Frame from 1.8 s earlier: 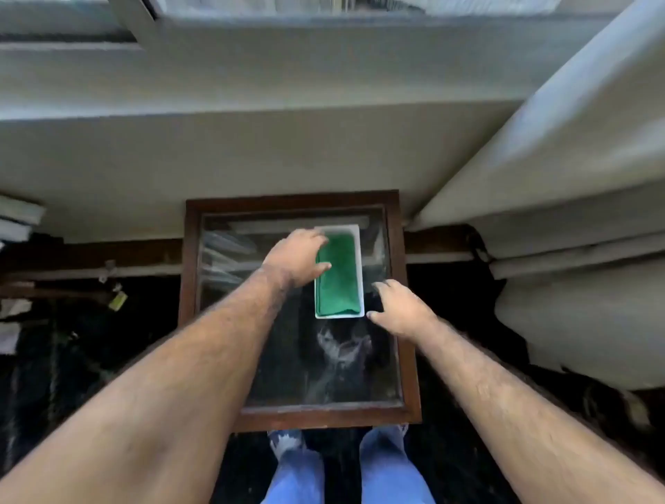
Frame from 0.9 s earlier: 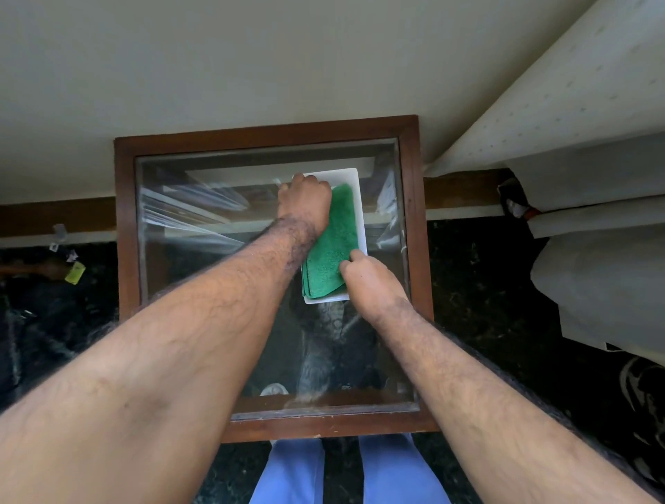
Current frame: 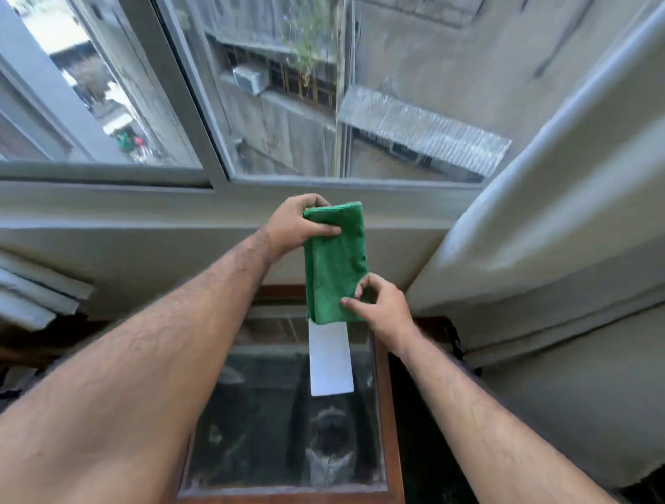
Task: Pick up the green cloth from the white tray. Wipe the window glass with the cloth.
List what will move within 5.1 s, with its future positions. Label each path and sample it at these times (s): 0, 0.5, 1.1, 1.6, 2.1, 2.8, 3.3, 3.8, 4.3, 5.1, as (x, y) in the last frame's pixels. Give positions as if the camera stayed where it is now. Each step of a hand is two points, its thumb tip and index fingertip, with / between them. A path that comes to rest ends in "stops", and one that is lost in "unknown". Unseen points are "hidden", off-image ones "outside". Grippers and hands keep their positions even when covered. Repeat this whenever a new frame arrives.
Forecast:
folded green cloth: (336, 263) outside hidden hidden hidden hidden hidden hidden outside hidden
left hand: (336, 238)/(331, 221) outside unknown
right hand: (341, 305)/(359, 301) (372, 57)/outside unknown

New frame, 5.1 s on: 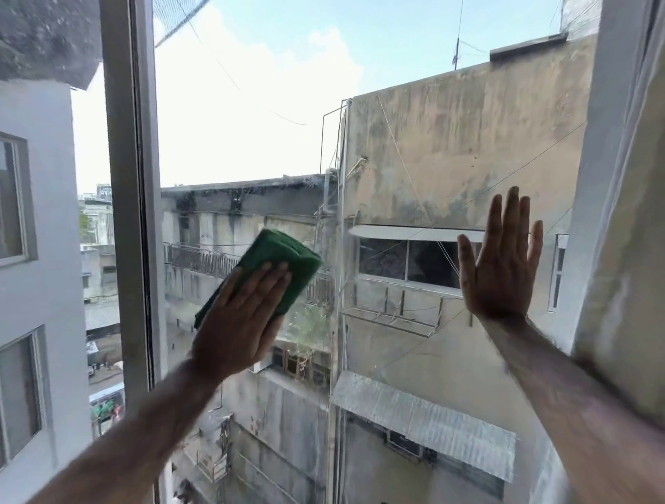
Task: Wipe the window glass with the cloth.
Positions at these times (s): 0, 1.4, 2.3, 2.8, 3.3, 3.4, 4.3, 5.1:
folded green cloth: (260, 291) (382, 285) (206, 207) (368, 281) (216, 216) (246, 214) (308, 272) (319, 363)
left hand: (279, 310)/(280, 269) (407, 303)/(405, 263) (241, 204)/(199, 177) (390, 312)/(389, 266) (254, 213)/(210, 188) (285, 214)/(245, 186) (311, 243)/(304, 198) (270, 335)/(250, 317)
right hand: (469, 232)/(509, 195) (470, 231)/(509, 197) (472, 235)/(512, 199) (475, 233)/(516, 197) (473, 234)/(515, 197) (474, 233)/(514, 197) (476, 233)/(516, 197) (369, 411)/(366, 385)

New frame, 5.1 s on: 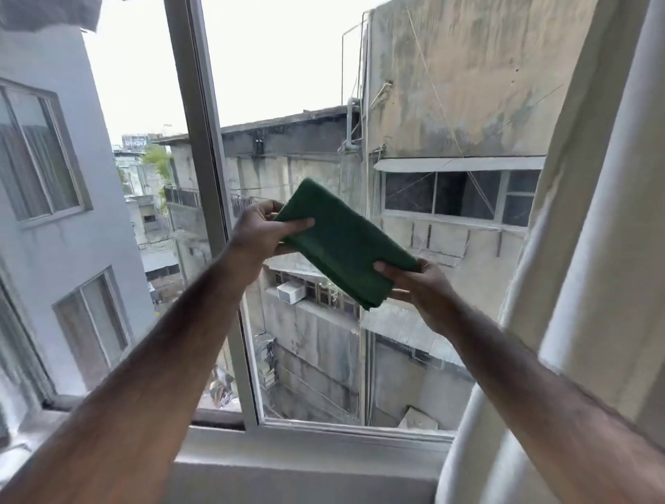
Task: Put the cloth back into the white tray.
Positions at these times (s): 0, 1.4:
folded green cloth: (343, 243) outside
left hand: (310, 224)/(296, 216) outside
right hand: (376, 270)/(374, 259) outside

